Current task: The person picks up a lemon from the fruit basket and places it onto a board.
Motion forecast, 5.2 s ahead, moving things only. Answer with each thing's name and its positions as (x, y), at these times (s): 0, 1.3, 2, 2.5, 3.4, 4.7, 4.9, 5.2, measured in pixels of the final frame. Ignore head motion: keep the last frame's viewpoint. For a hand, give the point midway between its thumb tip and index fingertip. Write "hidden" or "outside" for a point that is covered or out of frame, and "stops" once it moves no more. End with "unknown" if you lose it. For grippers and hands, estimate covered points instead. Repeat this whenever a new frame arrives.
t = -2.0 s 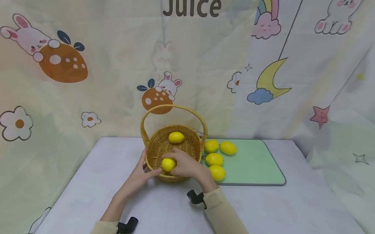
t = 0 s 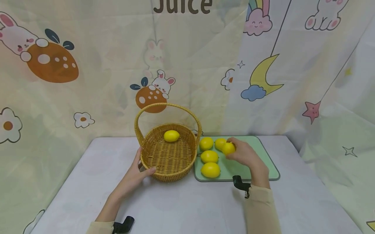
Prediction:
yellow lemon: (171, 136) (171, 136) (171, 136) (171, 136) (167, 137) (173, 151) (174, 151) (182, 151)
right hand: (228, 150) (230, 149) (199, 150) (171, 149) (165, 140) (171, 153) (174, 154) (183, 153)

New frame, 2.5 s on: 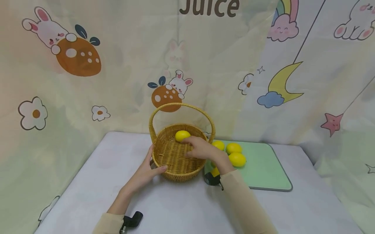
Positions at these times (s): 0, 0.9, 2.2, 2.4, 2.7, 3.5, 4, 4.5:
yellow lemon: (182, 136) (179, 137) (186, 151) (187, 151) (195, 152) (231, 157) (240, 168) (238, 174)
right hand: (183, 149) (177, 140) (183, 153) (187, 155) (196, 155) (230, 159) (241, 169) (240, 174)

